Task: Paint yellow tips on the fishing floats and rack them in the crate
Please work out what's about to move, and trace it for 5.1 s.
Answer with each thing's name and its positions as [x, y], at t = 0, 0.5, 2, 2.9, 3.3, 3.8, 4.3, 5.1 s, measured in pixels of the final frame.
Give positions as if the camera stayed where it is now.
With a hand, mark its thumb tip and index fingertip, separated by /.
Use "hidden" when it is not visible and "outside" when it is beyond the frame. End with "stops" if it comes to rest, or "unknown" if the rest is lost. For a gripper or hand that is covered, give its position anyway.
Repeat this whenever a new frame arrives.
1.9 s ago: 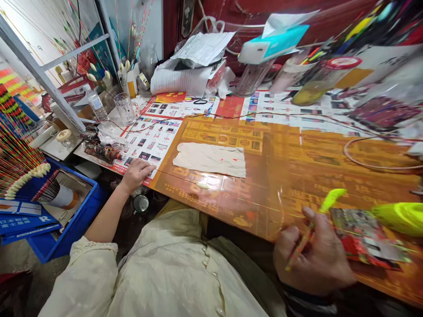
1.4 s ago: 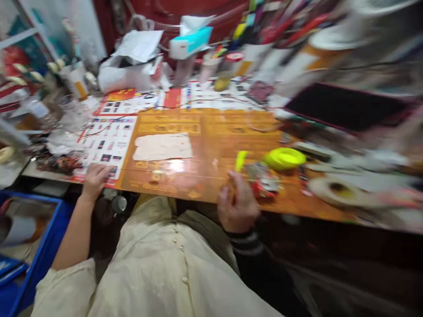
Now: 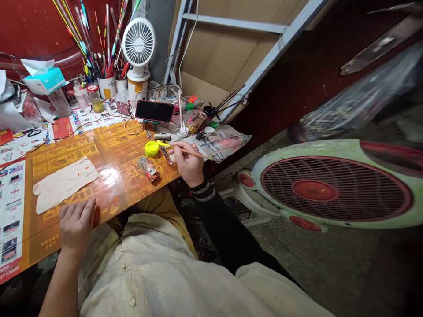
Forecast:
paintbrush with yellow bristles: [178, 149] [168, 142] [182, 145] [166, 197] [165, 195] [163, 195] [163, 195] [159, 201]
left hand: [94, 206]/[95, 198] [93, 205]/[96, 198] [98, 204]/[100, 196] [111, 196]/[110, 190] stops
right hand: [176, 147]/[170, 145] [159, 142]/[156, 146] [177, 140]/[171, 143] [162, 195]/[157, 189] [160, 194]/[156, 186] [158, 195]/[154, 187] [158, 194]/[154, 188] [155, 200]/[151, 193]

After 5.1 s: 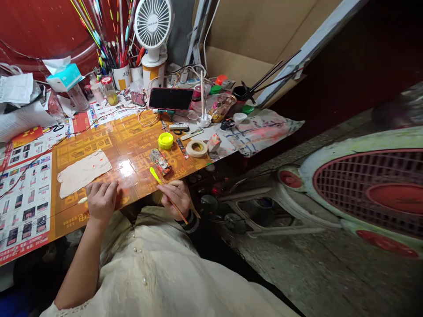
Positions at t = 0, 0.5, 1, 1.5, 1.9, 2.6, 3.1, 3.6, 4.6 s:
paintbrush with yellow bristles: [168, 195] [164, 195] [165, 195] [163, 200] [156, 199] [157, 200] [151, 207] [148, 205] [143, 209]
right hand: [164, 194]/[159, 186] [160, 193]/[154, 186] [161, 193]/[156, 185] [158, 198]/[152, 191] [154, 199]/[148, 191] [154, 199]/[148, 191] [148, 205]/[141, 198] [146, 204]/[138, 197] [142, 207]/[132, 200]

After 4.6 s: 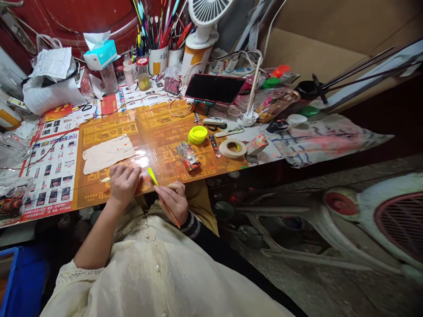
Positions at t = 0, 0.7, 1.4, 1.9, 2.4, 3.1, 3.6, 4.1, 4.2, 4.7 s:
paintbrush with yellow bristles: [163, 197] [163, 198] [154, 202] [155, 200] [148, 205] [147, 203] [146, 207] [140, 205] stops
left hand: [142, 175]/[142, 169] [142, 175]/[141, 169] [127, 178]/[129, 174] [127, 178]/[129, 174] [124, 180]/[126, 175] [124, 180]/[126, 175] [118, 182]/[121, 177] [116, 184]/[119, 179] stops
right hand: [161, 195]/[155, 186] [160, 195]/[155, 186] [152, 199]/[145, 192] [153, 198]/[146, 190] [146, 203]/[139, 195] [145, 201]/[138, 192] [143, 206]/[136, 198] [138, 202]/[129, 197] stops

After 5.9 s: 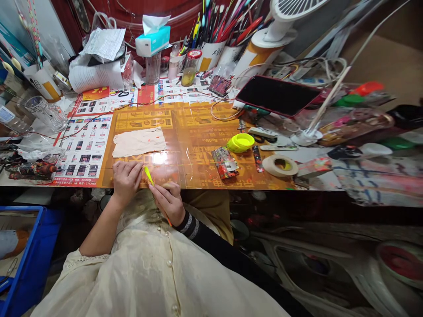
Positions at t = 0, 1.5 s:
paintbrush with yellow bristles: [158, 195] [170, 209]
left hand: [141, 171]/[144, 164] [113, 177]/[120, 169]
right hand: [156, 193]/[151, 185] [164, 202]/[160, 199]

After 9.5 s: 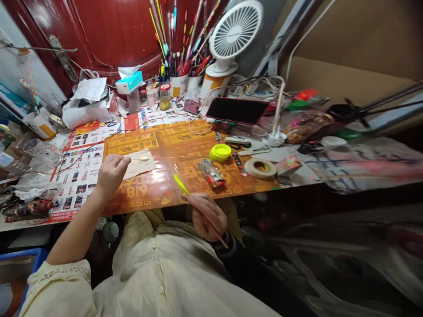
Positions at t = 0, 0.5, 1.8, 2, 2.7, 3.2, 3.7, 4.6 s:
paintbrush with yellow bristles: [200, 211] [194, 192] [195, 196] [194, 196] [190, 183] [193, 189] [191, 192] [158, 219]
thin fishing float with cream body: [143, 158] [133, 185] [136, 197] [136, 197] [129, 190] [132, 190] stops
left hand: [127, 163]/[131, 162] [118, 190]/[122, 187] [91, 208]/[99, 200] [90, 209]/[98, 201] [86, 202]/[90, 193] [118, 195]/[121, 185] [122, 198]/[126, 191] [125, 197]/[129, 191]
right hand: [195, 210]/[189, 201] [188, 195]/[186, 180] [189, 200]/[190, 184] [187, 201]/[189, 184] [189, 192]/[186, 178] [190, 191]/[189, 176] [188, 196]/[187, 181] [157, 219]/[149, 211]

